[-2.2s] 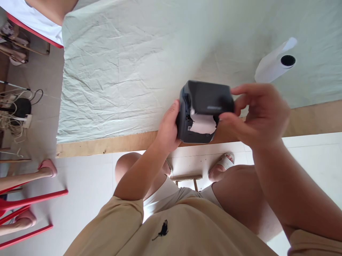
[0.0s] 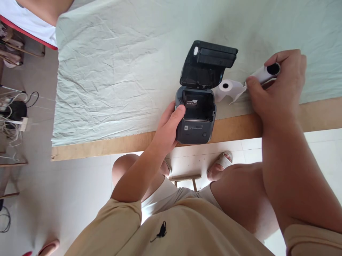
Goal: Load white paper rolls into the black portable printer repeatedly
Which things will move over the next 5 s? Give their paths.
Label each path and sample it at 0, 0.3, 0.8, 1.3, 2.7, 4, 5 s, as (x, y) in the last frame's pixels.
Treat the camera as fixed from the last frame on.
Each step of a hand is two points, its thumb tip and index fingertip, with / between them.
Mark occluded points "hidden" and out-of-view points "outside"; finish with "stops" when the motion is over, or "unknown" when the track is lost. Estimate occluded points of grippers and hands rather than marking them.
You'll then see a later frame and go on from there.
thin white paper roll with wide black core: (264, 75) (256, 77) (256, 75) hidden hidden hidden hidden
left hand: (188, 99)/(190, 104) (186, 99)/(191, 104) (186, 99)/(192, 104) (187, 98)/(190, 105) (200, 124)/(185, 94) (195, 111)/(191, 102) (194, 110)/(190, 102)
right hand: (250, 89)/(264, 65) (243, 90)/(250, 67) (244, 90)/(248, 61) unknown

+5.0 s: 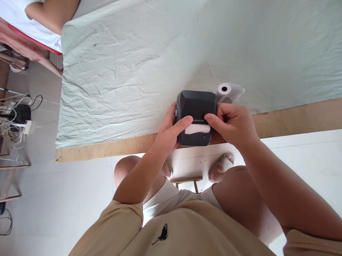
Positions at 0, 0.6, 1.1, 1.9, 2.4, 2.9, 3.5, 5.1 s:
left hand: (195, 112)/(190, 104) (194, 112)/(190, 104) (195, 112)/(190, 102) (195, 112)/(189, 104) (195, 113)/(189, 104) (194, 113)/(189, 105) (185, 102)/(190, 102) (186, 104)/(188, 106)
right hand: (200, 116)/(227, 125) (199, 117)/(226, 125) (200, 114)/(225, 126) (201, 116)/(227, 125) (201, 116)/(227, 125) (201, 117)/(227, 125) (203, 113)/(226, 125) (234, 92)/(237, 74)

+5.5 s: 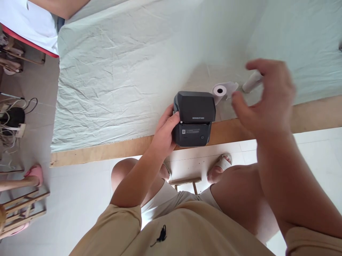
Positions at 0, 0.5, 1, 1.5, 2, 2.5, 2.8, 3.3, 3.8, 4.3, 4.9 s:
thick white paper roll with small core: (220, 93) (225, 95) (251, 99) (206, 106) (196, 108) (194, 111) (193, 111) (195, 114) (192, 116) (196, 119) hidden
left hand: (182, 105)/(186, 108) (182, 106)/(186, 107) (181, 106)/(185, 109) (184, 105)/(187, 106) (186, 106)/(187, 105) (186, 106)/(188, 104) (186, 106)/(188, 105) (186, 107)/(188, 106) (187, 109)/(187, 111) (200, 127)/(179, 94) (192, 110)/(190, 104)
right hand: (231, 93)/(236, 67) (220, 103)/(216, 86) (234, 118)/(241, 84) (208, 110)/(198, 110) (201, 108)/(196, 115) (206, 101)/(196, 108) (204, 105)/(194, 110) (203, 114)/(193, 115) (194, 122)/(188, 126) (212, 105)/(224, 66) (195, 119)/(193, 96)

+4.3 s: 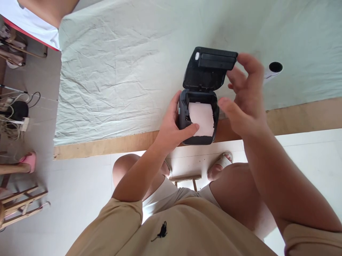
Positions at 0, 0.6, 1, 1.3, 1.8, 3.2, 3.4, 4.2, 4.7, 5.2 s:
thick white paper roll with small core: (201, 115) hidden hidden hidden (201, 113) (231, 86) stops
thin white paper roll with wide black core: (271, 71) (271, 71) (271, 71) (271, 71) (271, 71) (262, 76) (260, 77) (199, 106) (198, 114) hidden
left hand: (205, 123)/(183, 89) (197, 105)/(194, 100) (175, 93)/(189, 98) (175, 92)/(184, 105) (189, 98)/(195, 110) (186, 96)/(190, 108) (190, 96)/(188, 108) (190, 100)/(191, 105) (200, 117)/(185, 93) (200, 118)/(185, 94)
right hand: (219, 101)/(233, 59) (199, 115)/(198, 91) (211, 108)/(201, 87) (200, 119)/(204, 94) (207, 106)/(203, 108) (251, 90)/(253, 63) (250, 86)/(257, 59) (209, 101)/(202, 112) (222, 100)/(218, 102) (214, 105)/(223, 101)

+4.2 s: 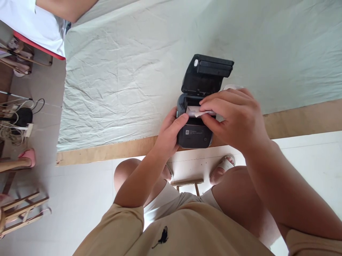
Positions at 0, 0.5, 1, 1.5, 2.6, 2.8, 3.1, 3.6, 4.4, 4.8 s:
thick white paper roll with small core: (230, 87) (230, 87) (230, 87) (230, 87) (230, 87) (230, 87) (230, 87) (230, 87) (228, 94) (218, 108)
thin white paper roll with wide black core: (199, 112) (197, 119) hidden hidden (199, 120) (200, 120) (206, 116) (277, 78) (265, 82) (265, 82)
left hand: (190, 106)/(191, 110) (200, 123)/(185, 98) (200, 124)/(185, 100) (196, 109)/(191, 105) (183, 103)/(190, 111) (190, 106)/(194, 109) (188, 105)/(191, 108) (187, 105)/(192, 106) (187, 105)/(192, 106) (194, 108)/(192, 105)
right hand: (208, 107)/(202, 117) (221, 106)/(217, 108) (213, 110)/(222, 106) (199, 117)/(225, 120) (220, 98)/(233, 108) (208, 112)/(202, 108) (214, 115)/(209, 99) (249, 89)/(263, 76) (215, 103)/(221, 85) (217, 113)/(217, 102)

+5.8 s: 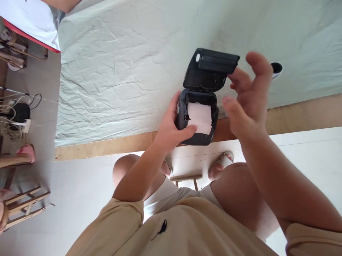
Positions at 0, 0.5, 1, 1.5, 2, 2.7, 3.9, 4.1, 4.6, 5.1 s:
thick white paper roll with small core: (200, 115) hidden hidden hidden (199, 110) (240, 81) (227, 88) stops
thin white paper roll with wide black core: (276, 70) (276, 70) (276, 70) (276, 70) (276, 70) hidden (266, 72) (286, 57) (200, 107) (199, 115)
left hand: (205, 122)/(185, 91) (199, 111)/(190, 100) (197, 108)/(190, 101) (182, 94)/(189, 103) (189, 99)/(191, 105) (187, 96)/(191, 102) (191, 99)/(192, 102) (188, 97)/(191, 100) (189, 98)/(192, 103) (204, 122)/(192, 102)
right hand: (225, 99)/(240, 57) (201, 115)/(201, 90) (201, 114)/(200, 92) (200, 119)/(198, 91) (220, 96)/(229, 98) (225, 96)/(222, 80) (249, 81)/(266, 53) (262, 73)/(288, 43) (206, 104)/(199, 113) (224, 96)/(223, 77)

